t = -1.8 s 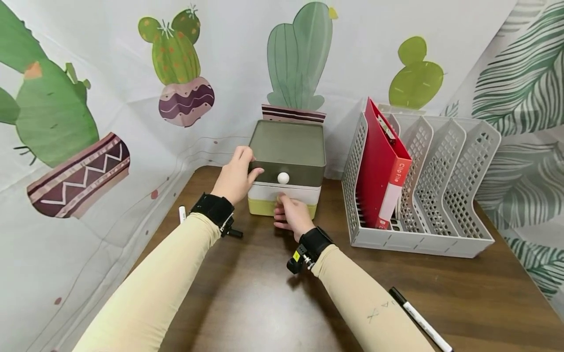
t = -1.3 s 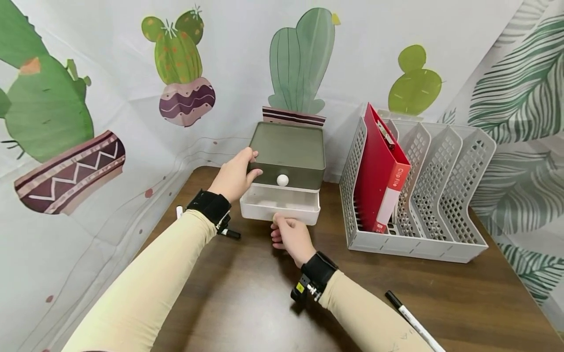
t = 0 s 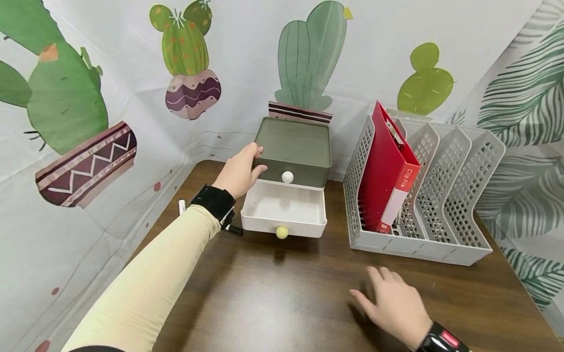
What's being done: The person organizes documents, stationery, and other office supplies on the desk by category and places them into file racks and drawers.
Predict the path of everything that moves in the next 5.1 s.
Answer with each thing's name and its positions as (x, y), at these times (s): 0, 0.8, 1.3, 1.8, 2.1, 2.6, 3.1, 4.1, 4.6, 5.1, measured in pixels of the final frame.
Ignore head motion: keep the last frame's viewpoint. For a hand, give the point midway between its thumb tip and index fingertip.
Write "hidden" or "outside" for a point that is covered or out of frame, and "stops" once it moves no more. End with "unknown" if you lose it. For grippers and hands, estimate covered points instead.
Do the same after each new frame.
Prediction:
white marker with black cap: hidden (403, 311) (405, 307) (367, 264) (324, 220) (297, 199) (288, 202) hidden hidden hidden
left hand: (259, 163) (259, 163) (259, 163) (258, 163) (259, 163) (259, 163) (259, 163) (259, 162) (255, 164) (231, 203)
right hand: (353, 280) (393, 305) (398, 307) (360, 263) (318, 221) (292, 200) (280, 202) (323, 155) stops

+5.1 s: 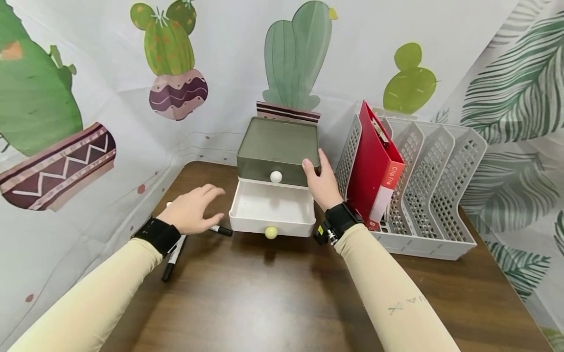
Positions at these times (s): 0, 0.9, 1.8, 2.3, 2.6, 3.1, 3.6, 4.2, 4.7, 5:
white marker with black cap: (212, 228) (210, 228) (215, 184) (270, 202) (273, 203) (276, 221) stops
white marker with black cap: (175, 256) (175, 256) (175, 256) (175, 256) (175, 256) (175, 256) (175, 256) (182, 241) (185, 239) (194, 223)
left hand: (220, 204) (212, 228) (216, 184) (268, 202) (272, 204) (265, 194) (193, 202) (190, 241) (186, 239) (179, 226)

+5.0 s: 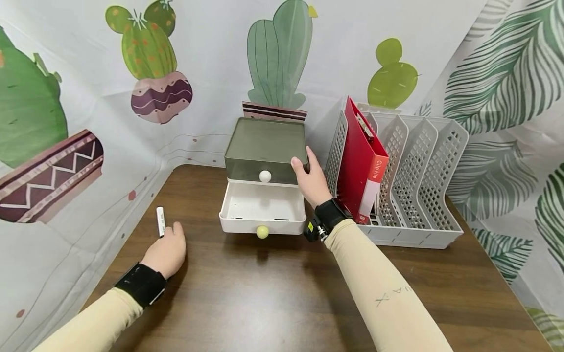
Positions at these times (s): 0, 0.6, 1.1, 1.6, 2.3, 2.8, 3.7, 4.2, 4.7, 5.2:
white marker with black cap: (186, 225) (205, 190) (268, 199) (274, 201) (266, 202) (262, 215) stops
white marker with black cap: (161, 225) (161, 225) (161, 225) (161, 225) (161, 225) hidden hidden (166, 212) (195, 198) (233, 182)
left hand: (172, 229) (205, 190) (266, 199) (273, 201) (266, 197) (187, 181) (165, 215) (159, 222) unknown

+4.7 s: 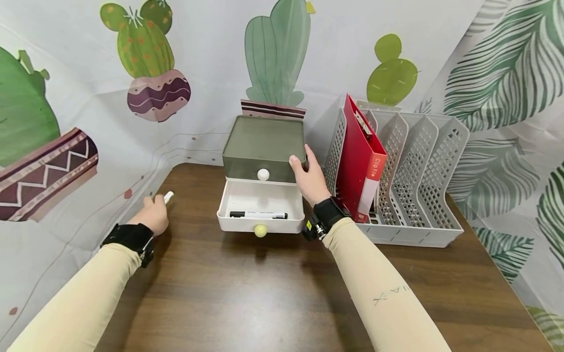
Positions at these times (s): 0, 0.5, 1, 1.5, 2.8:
white marker with black cap: (193, 197) (230, 180) (262, 194) (260, 203) (259, 197)

